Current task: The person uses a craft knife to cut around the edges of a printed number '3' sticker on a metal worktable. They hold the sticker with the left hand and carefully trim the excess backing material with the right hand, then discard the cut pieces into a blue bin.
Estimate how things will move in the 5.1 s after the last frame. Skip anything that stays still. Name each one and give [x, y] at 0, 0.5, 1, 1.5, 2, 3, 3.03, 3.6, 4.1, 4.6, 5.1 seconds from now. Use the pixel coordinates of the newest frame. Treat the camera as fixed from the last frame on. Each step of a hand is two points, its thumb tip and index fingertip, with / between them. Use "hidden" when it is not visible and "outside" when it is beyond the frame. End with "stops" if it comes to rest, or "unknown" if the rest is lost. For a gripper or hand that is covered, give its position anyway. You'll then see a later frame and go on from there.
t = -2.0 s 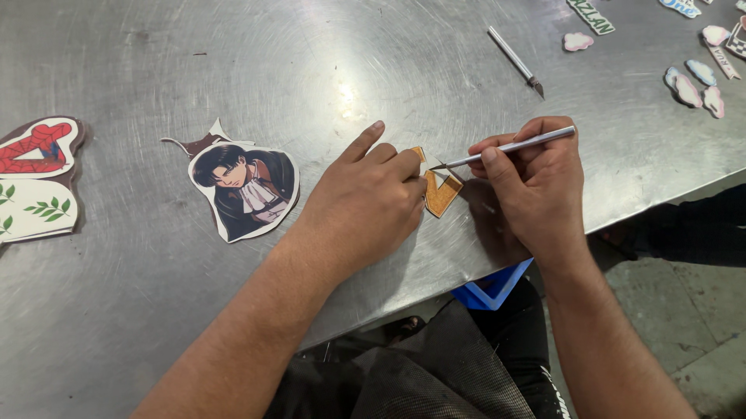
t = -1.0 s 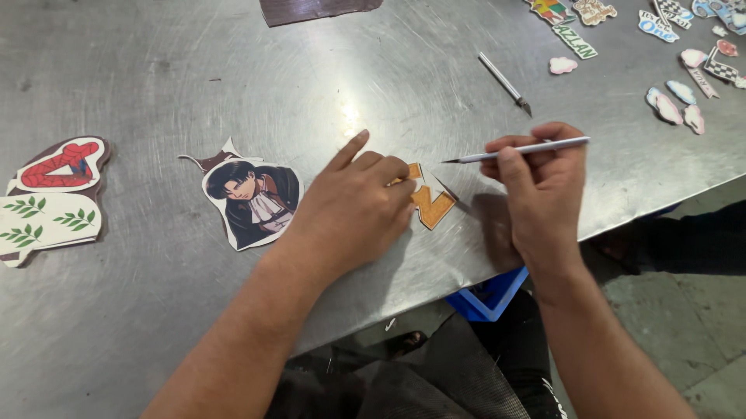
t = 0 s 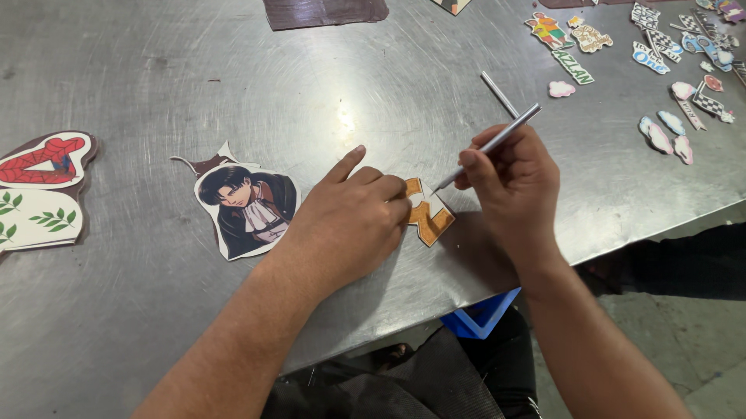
silver craft knife: [487, 148] [474, 154] [477, 150] [448, 160] [442, 155] [432, 159] [431, 160] [422, 160] [418, 161] [412, 163] [413, 166]
left hand: [400, 222]/[396, 214] [398, 220]/[397, 214] [398, 219]/[397, 213] [393, 227]/[391, 221] [396, 253]/[385, 222] stops
right hand: [466, 152]/[478, 144] [453, 157]/[469, 149] [455, 153]/[471, 148] [435, 166]/[446, 164] [424, 166]/[433, 162] [410, 171]/[420, 168] [410, 170]/[420, 168] [402, 170]/[414, 167] [398, 169]/[412, 167] [393, 172]/[406, 170] [393, 174]/[405, 172]

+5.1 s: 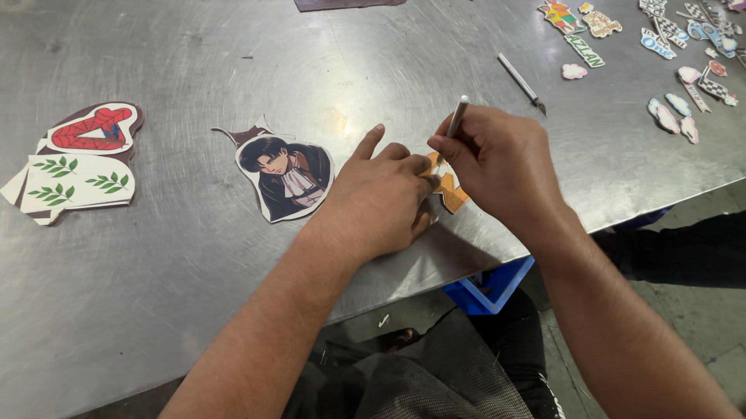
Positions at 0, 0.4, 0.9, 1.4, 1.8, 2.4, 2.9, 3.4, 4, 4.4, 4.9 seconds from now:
silver craft knife: [452, 130] [453, 135] [454, 135] [456, 141] [460, 144] [469, 145] [472, 148] [476, 149] [478, 147] [480, 143] [492, 133]
left hand: [429, 219]/[430, 185] [428, 222]/[427, 187] [429, 230]/[422, 193] [433, 229]/[428, 187] [432, 229]/[429, 186] [433, 243]/[430, 189] [438, 245]/[434, 185] stops
right hand: [433, 138]/[443, 137] [434, 143]/[443, 140] [438, 145]/[442, 140] [440, 149]/[438, 134] [441, 150]/[437, 133] [451, 155]/[447, 133] [452, 157]/[449, 138] [455, 159]/[450, 139] [462, 155]/[452, 131] [464, 152]/[462, 159] [476, 142]/[472, 128]

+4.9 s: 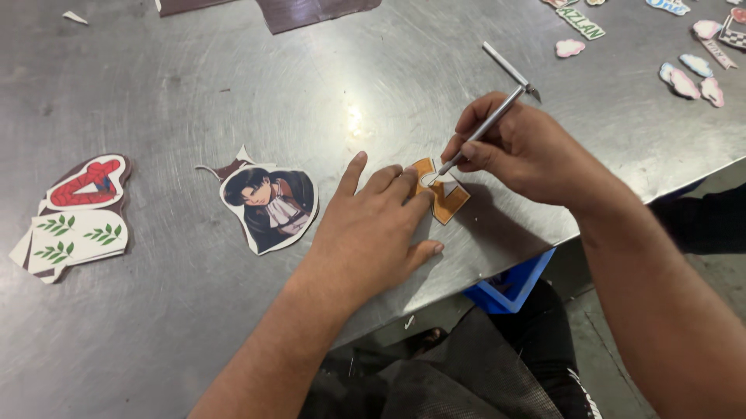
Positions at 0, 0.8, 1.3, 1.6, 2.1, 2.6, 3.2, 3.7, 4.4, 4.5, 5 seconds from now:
silver craft knife: [478, 134] [475, 133] [475, 133] [473, 131] [475, 122] [483, 122] [477, 122] [475, 131] [502, 110] [540, 107] [554, 198]
orange number 3 cutout: [436, 191] [438, 190] [437, 191] [438, 191] [438, 191] [438, 191] [437, 191] [446, 182] [438, 206] stops
left hand: [434, 252]/[423, 198] [435, 230]/[422, 180] [434, 228]/[421, 180] [431, 231]/[420, 180] [434, 228]/[421, 181] [432, 228]/[421, 179] [431, 228]/[421, 178] [414, 212]/[412, 185] [429, 213]/[398, 172] [432, 214]/[401, 173] [429, 220]/[409, 184]
right hand: [461, 146]/[456, 131] [460, 146]/[458, 136] [462, 145]/[460, 135] [461, 145]/[459, 133] [463, 138]/[457, 127] [471, 133]/[465, 121] [467, 137]/[461, 127] [465, 141]/[464, 122] [499, 105]/[501, 86] [538, 107]/[542, 92] [542, 194]/[555, 190]

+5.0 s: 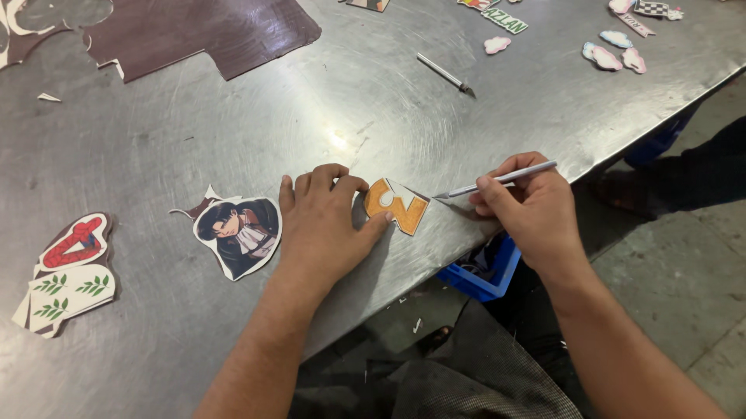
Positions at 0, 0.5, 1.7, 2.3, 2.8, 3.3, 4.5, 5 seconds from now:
silver craft knife: [495, 180] [463, 180] [466, 194] [459, 219] [465, 212] [424, 198] [451, 177] [481, 174]
orange number 3 cutout: [394, 206] [387, 213] [368, 195] [370, 191] [371, 186] [363, 176] [367, 187] [382, 182]
triangular brown and white backing scrap: hidden hidden [386, 184] [386, 184] [386, 184] [373, 177] [348, 170] [334, 143]
left hand: [387, 220]/[365, 191] [407, 244]/[363, 172] [397, 236]/[385, 212] [386, 220]/[374, 190] [386, 211]/[377, 196] [363, 188]/[364, 178] [369, 173]/[351, 165] [354, 137]/[344, 138]
right hand: [484, 179]/[495, 174] [457, 178]/[463, 176] [455, 194]/[454, 188] [444, 214]/[447, 208] [449, 211]/[450, 204] [418, 206]/[412, 193] [439, 180]/[434, 170] [467, 175]/[462, 160]

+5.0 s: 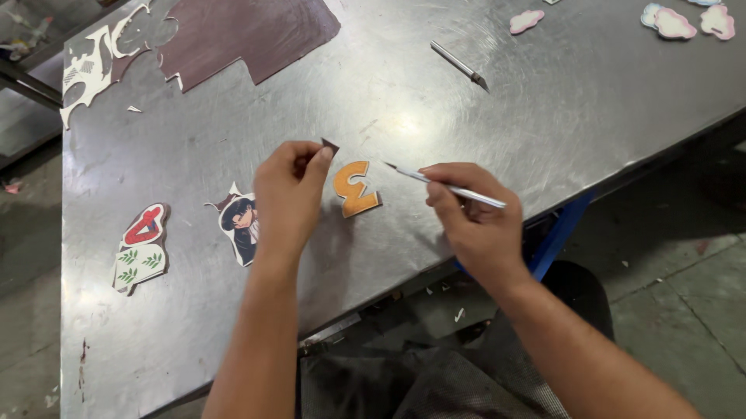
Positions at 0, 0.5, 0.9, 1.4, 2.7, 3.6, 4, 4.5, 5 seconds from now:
silver craft knife: [446, 185] [687, 263] [612, 273] [426, 228] [402, 217] [402, 221] [442, 193] [467, 198] [461, 215]
small brown backing strip: [378, 198] [378, 198] [378, 198] [378, 198] [378, 198] [377, 188] [411, 171] [455, 150] [455, 150]
left hand: [327, 147]/[322, 148] [501, 270]/[511, 277] [510, 333]/[510, 322] [369, 207]/[362, 191] [368, 202]/[362, 184] [366, 198]/[360, 185] [335, 188]/[324, 165] [353, 218]/[343, 191] [413, 258]/[409, 246]
right hand: [430, 186]/[428, 171] [691, 259]/[680, 252] [607, 271]/[597, 255] [416, 226]/[408, 206] [394, 214]/[380, 197] [394, 221]/[384, 208] [426, 190]/[426, 166] [451, 192]/[446, 215] [440, 220]/[433, 229]

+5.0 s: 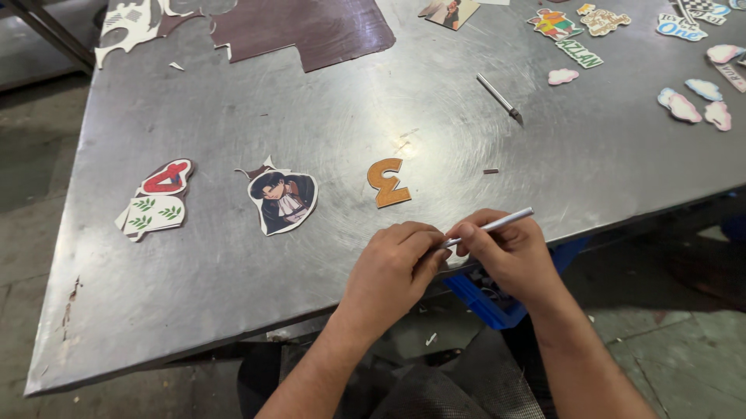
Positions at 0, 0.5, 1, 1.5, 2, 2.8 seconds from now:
silver craft knife: [485, 228] [540, 197] [391, 147] [379, 148] [490, 97] [461, 146]
orange number 3 cutout: [388, 184] [388, 184] [386, 184] [384, 189] [443, 69] outside
left hand: [443, 255]/[440, 243] [447, 281]/[431, 281] [427, 279]/[422, 271] [409, 275]/[407, 273] [405, 271]/[409, 268] [274, 260]/[269, 241]
right hand: [465, 229]/[455, 237] [549, 180]/[526, 196] [381, 174]/[388, 148] [377, 188]/[384, 162] [450, 51]/[437, 65] [465, 102]/[443, 134]

